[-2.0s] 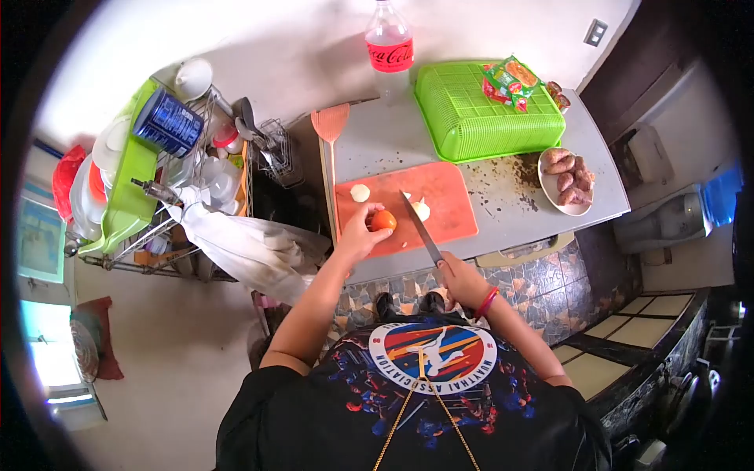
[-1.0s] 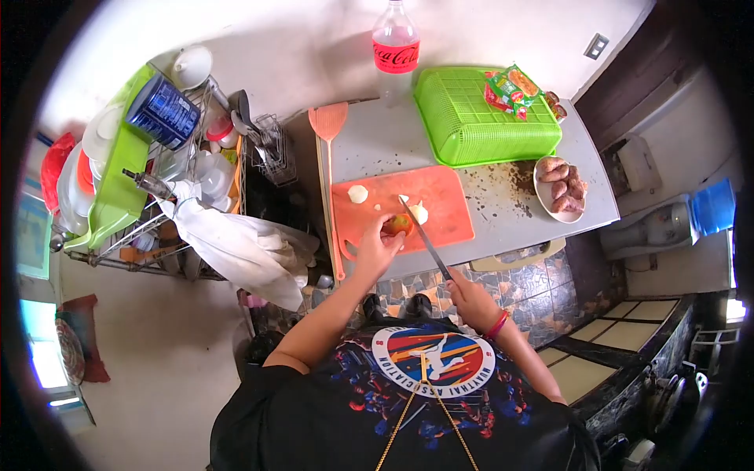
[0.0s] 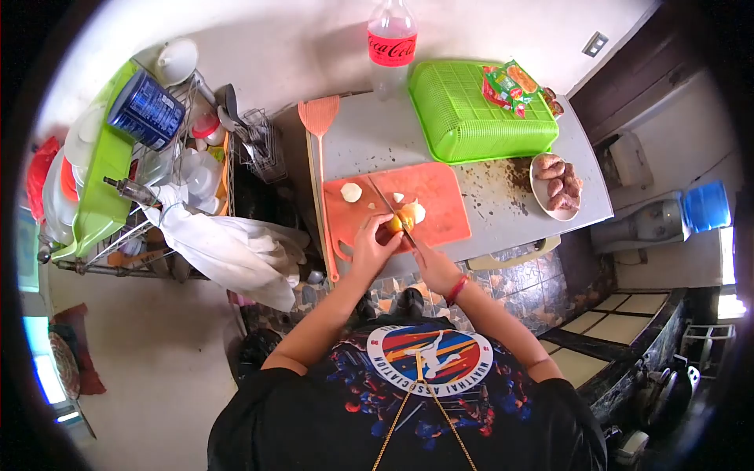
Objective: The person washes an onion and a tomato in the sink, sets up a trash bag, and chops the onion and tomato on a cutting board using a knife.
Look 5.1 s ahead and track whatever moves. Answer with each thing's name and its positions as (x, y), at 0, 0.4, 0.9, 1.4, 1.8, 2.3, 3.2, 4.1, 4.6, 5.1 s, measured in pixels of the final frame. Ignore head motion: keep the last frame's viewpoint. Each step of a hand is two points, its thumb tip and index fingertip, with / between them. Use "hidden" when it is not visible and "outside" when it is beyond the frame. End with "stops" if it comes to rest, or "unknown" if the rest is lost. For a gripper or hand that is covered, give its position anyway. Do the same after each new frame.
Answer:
long kitchen knife: (396, 215) (412, 238) (427, 260) (415, 253) (409, 254) (407, 253) (396, 245) (446, 237) (447, 249) (435, 242)
tomato: (396, 224) (385, 236) (389, 225) (387, 227) (384, 227) (386, 229) (383, 230) (390, 223) stops
left hand: (400, 233)/(389, 216) (388, 245)/(379, 221) (389, 236)/(380, 217) (390, 239)/(378, 219) (391, 240)/(380, 223) (385, 242)/(380, 222) (384, 240)/(378, 225) (375, 236)/(395, 208) (387, 243)/(404, 213) (398, 221)/(388, 215)
right hand: (419, 257)/(417, 245) (435, 276)/(432, 262) (450, 298)/(446, 281) (434, 285)/(431, 273) (432, 294)/(431, 274) (422, 285)/(422, 271) (415, 283)/(415, 267) (467, 280)/(461, 267) (472, 294)/(466, 281) (462, 286)/(457, 271)

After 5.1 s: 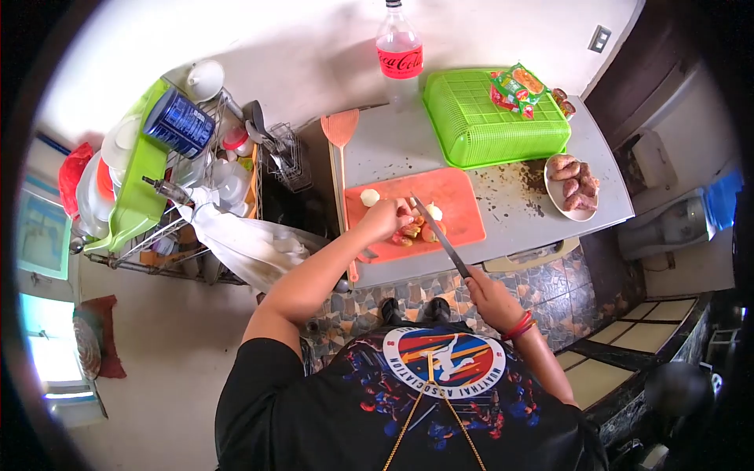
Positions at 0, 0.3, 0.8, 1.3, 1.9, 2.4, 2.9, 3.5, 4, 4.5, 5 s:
long kitchen knife: (444, 240) (448, 236) (458, 236) (451, 245) (457, 261) (444, 251) (480, 236) (458, 247) (427, 244) (426, 254) (424, 254)
tomato: (408, 227) (411, 227) (411, 228) (396, 190) (398, 194) (397, 198) (412, 231) (404, 232) stops
left hand: (413, 223)/(404, 218) (418, 222)/(411, 213) (414, 220)/(414, 212) (393, 192)/(393, 184) (396, 198)/(401, 194) (393, 201)/(399, 195) (408, 227)/(417, 219) (402, 247)/(411, 221) (410, 242)/(396, 216) (408, 241)/(395, 219) (405, 243)/(396, 222)
right hand: (470, 282)/(466, 269) (472, 279)/(468, 266) (479, 280)/(476, 265) (476, 287)/(471, 270) (472, 290)/(470, 269) (473, 294)/(464, 283) (500, 283)/(490, 276) (481, 293)/(477, 278) (443, 284)/(444, 267) (446, 292)/(445, 275) (440, 287)/(440, 272)

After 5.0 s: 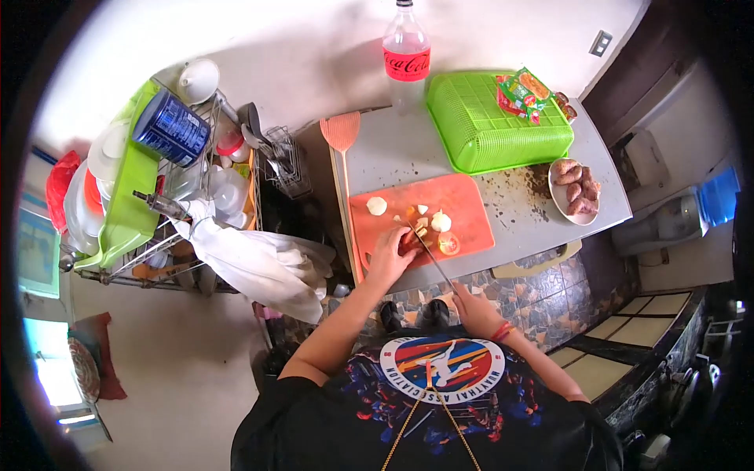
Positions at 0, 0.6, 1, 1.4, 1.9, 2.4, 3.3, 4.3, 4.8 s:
long kitchen knife: (436, 264) (434, 265) (426, 256) (422, 255) (437, 264) (491, 239) (438, 258) (418, 263) (423, 274)
tomato: (410, 240) (404, 241) (403, 244) (403, 246) (405, 237) (445, 243) (398, 247) (396, 249) (393, 251)
left hand: (415, 252)/(406, 231) (415, 250)/(403, 234) (410, 250)/(401, 235) (409, 252)/(403, 236) (411, 247)/(406, 231) (449, 258)/(461, 232) (408, 255)/(394, 232) (401, 261)/(387, 240) (400, 263)/(386, 252)
right hand: (453, 297)/(452, 281) (460, 303)/(456, 285) (451, 296)/(448, 281) (446, 294)/(444, 282) (456, 293)/(454, 284) (517, 291)/(509, 283) (466, 291)/(460, 280) (444, 294)/(441, 283) (450, 305)/(447, 291)

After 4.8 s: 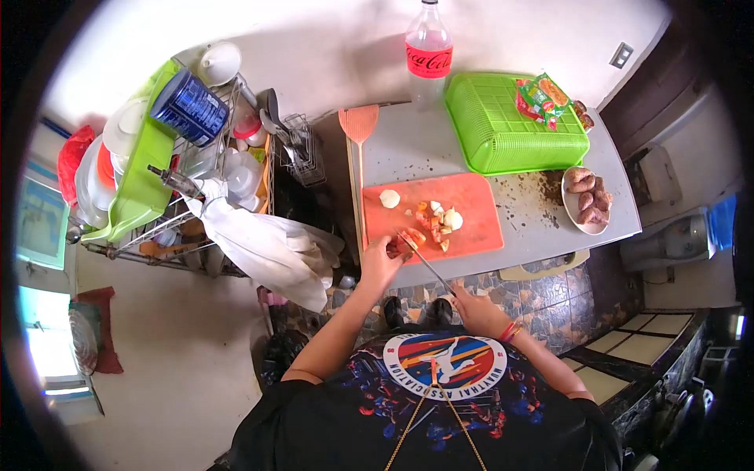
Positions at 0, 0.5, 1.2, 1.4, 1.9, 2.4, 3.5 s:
long kitchen knife: (431, 270) (429, 267) (428, 266) (454, 254) (461, 259) (467, 265) (459, 259)
left hand: (408, 257)/(396, 245) (405, 255)/(394, 239) (406, 249)/(394, 236) (401, 258)/(396, 239) (402, 252)/(418, 233) (415, 237)/(410, 220) (407, 256)/(419, 233)
right hand: (455, 303)/(453, 288) (450, 297)/(450, 287) (451, 300)/(448, 286) (476, 295)/(473, 280) (486, 302)/(482, 287) (493, 305)/(489, 296) (487, 300)/(484, 288)

